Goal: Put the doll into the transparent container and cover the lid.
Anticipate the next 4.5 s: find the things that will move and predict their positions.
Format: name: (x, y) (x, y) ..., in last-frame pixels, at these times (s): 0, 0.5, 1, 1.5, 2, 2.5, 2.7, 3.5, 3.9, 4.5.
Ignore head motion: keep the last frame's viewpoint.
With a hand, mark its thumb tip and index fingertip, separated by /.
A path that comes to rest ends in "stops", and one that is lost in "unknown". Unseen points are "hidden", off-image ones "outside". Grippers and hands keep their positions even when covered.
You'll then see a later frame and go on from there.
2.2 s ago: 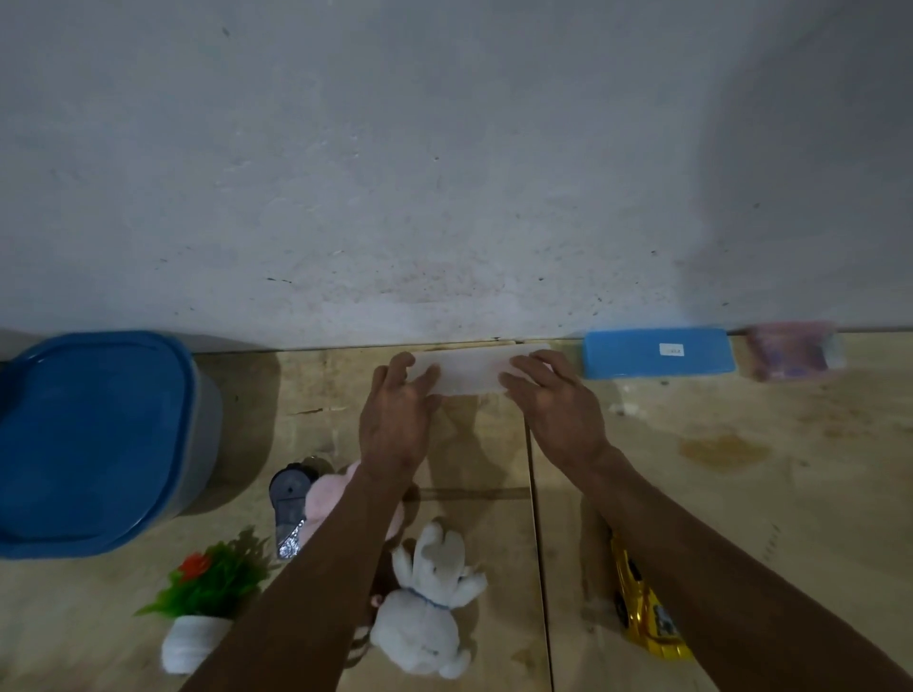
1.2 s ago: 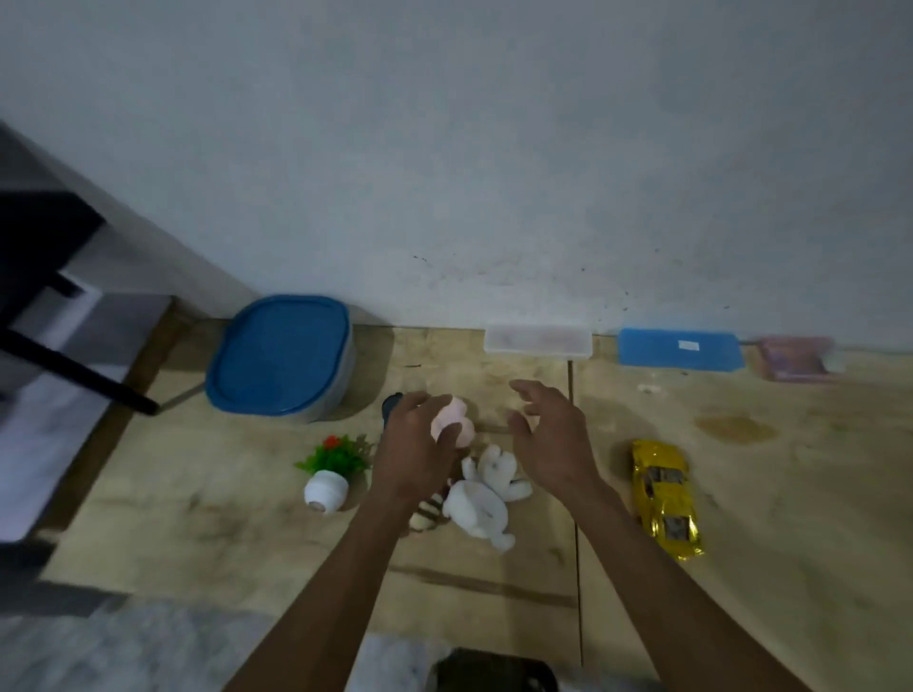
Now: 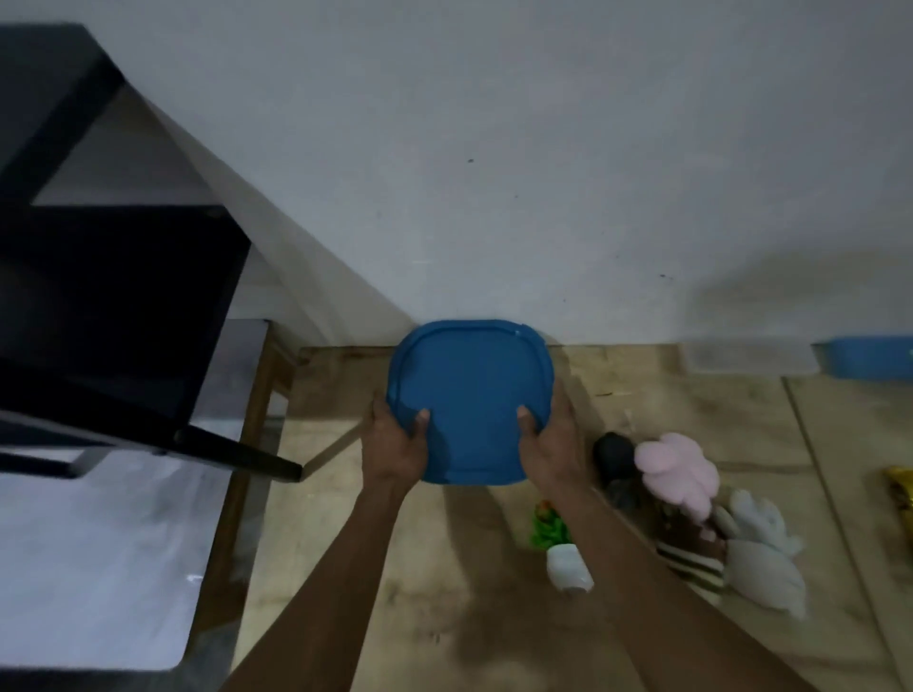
blue container lid: (471, 399) (470, 397) (466, 398) (471, 418) outside (426, 641) (423, 617) (429, 605) stops
left hand: (427, 405)/(396, 394) (424, 393)/(401, 376) (426, 404)/(384, 379) (453, 446)/(368, 394) outside/(369, 687) (412, 688)/(334, 608) (407, 657)/(339, 581) (454, 634)/(402, 571) (609, 570)/(559, 513) (614, 543)/(573, 494)
right hand: (525, 404)/(551, 375) (524, 402)/(555, 381) (513, 404)/(545, 383) (520, 434)/(578, 385) outside/(596, 637) (465, 663)/(527, 597) (459, 643)/(519, 580) (577, 617)/(606, 584) (675, 551)/(739, 515) (676, 558)/(718, 527)

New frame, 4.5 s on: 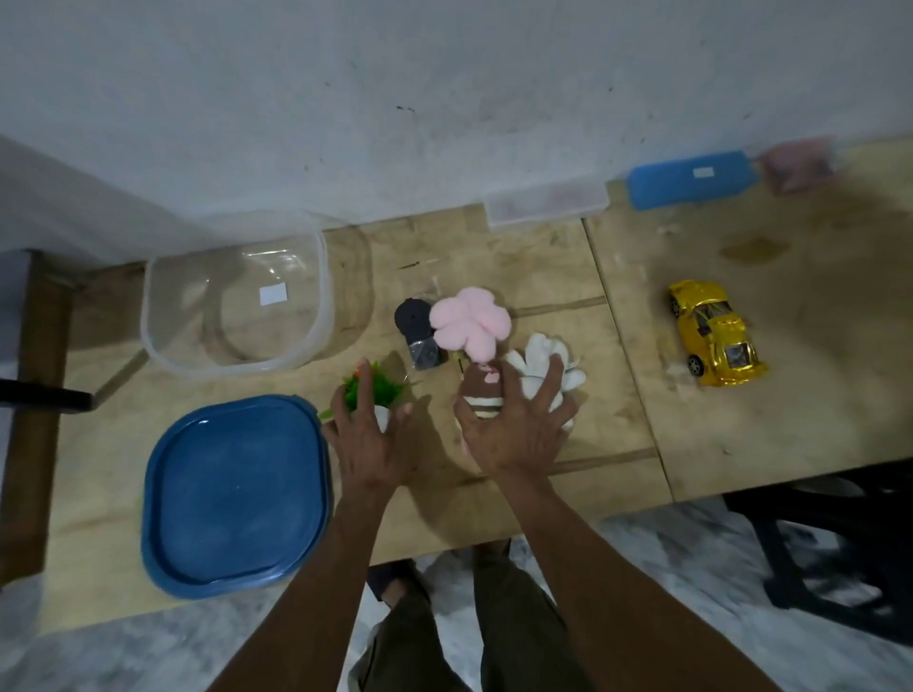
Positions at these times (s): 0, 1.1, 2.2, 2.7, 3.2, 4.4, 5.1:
small artificial plant in white pot: (369, 401) (131, 385) (237, 293) (224, 306) stops
white plush doll: (548, 377) (302, 304) (263, 253) (280, 269) stops
brown striped bee plush doll: (484, 395) (226, 377) (263, 332) stops
pink flower plush: (469, 322) (469, 322) (469, 322) (469, 322) (469, 322) (454, 307) (345, 250)
small black and grey toy: (418, 331) (418, 331) (418, 331) (418, 331) (418, 331) (358, 297) (164, 273)
left hand: (403, 397)/(363, 360) (152, 391)/(64, 334) (214, 275)/(214, 261) (156, 271)/(172, 257) (376, 324)/(366, 300) (388, 282)/(350, 255) (205, 277)/(169, 238)
right hand: (460, 398)/(505, 364) (198, 395)/(246, 331) (261, 284)/(259, 246) (306, 249)/(309, 217) (445, 307)/(462, 273) (449, 278)/(449, 255) (322, 254)/(349, 217)

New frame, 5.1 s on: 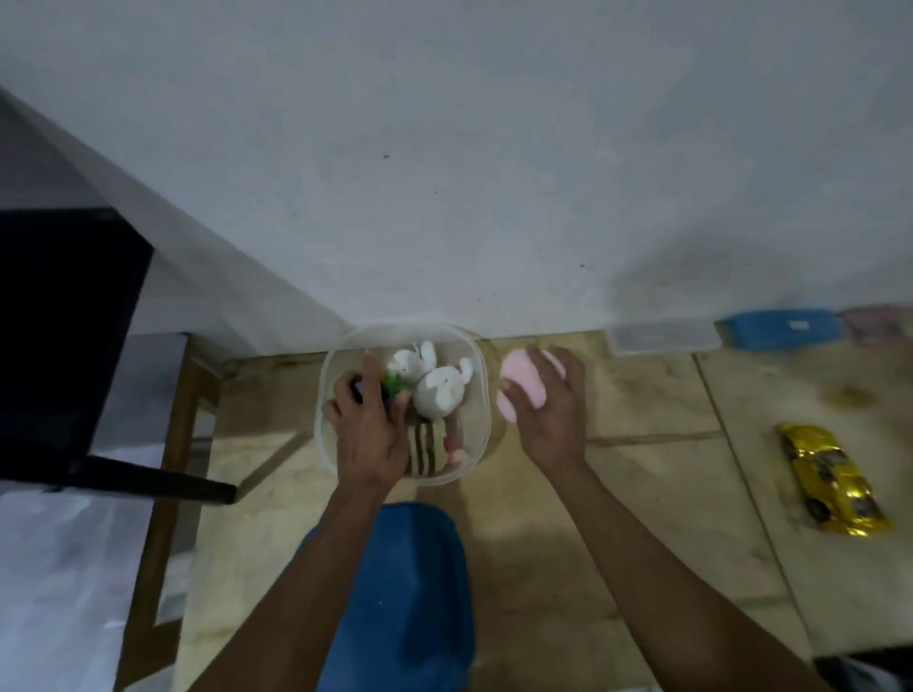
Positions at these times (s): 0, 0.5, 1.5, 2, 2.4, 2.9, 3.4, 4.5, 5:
blue container lid: (395, 606) (395, 606) (395, 606) (395, 606) (385, 608) (410, 665) (458, 577) (411, 399) (410, 398)
pink flower plush: (525, 381) (397, 384) (414, 379) (425, 381) (425, 381) (425, 381) (425, 381) hidden hidden
small black and grey toy: (365, 390) (354, 392) (391, 389) (381, 408) (381, 408) (381, 408) (381, 408) hidden hidden
left hand: (396, 394)/(368, 355) (378, 388)/(361, 364) (369, 359)/(377, 369) (297, 417)/(302, 404) (321, 594)/(293, 565) (382, 681)/(320, 635) (440, 602)/(356, 538) (400, 396)/(332, 364) (407, 398)/(338, 360)
right hand: (505, 383)/(527, 350) (398, 372)/(400, 350) (419, 373)/(418, 351) (459, 441)/(459, 416) (451, 572)/(462, 530) (460, 639)/(485, 588) (513, 578)/(564, 507) (448, 386)/(487, 350) (440, 387)/(482, 347)

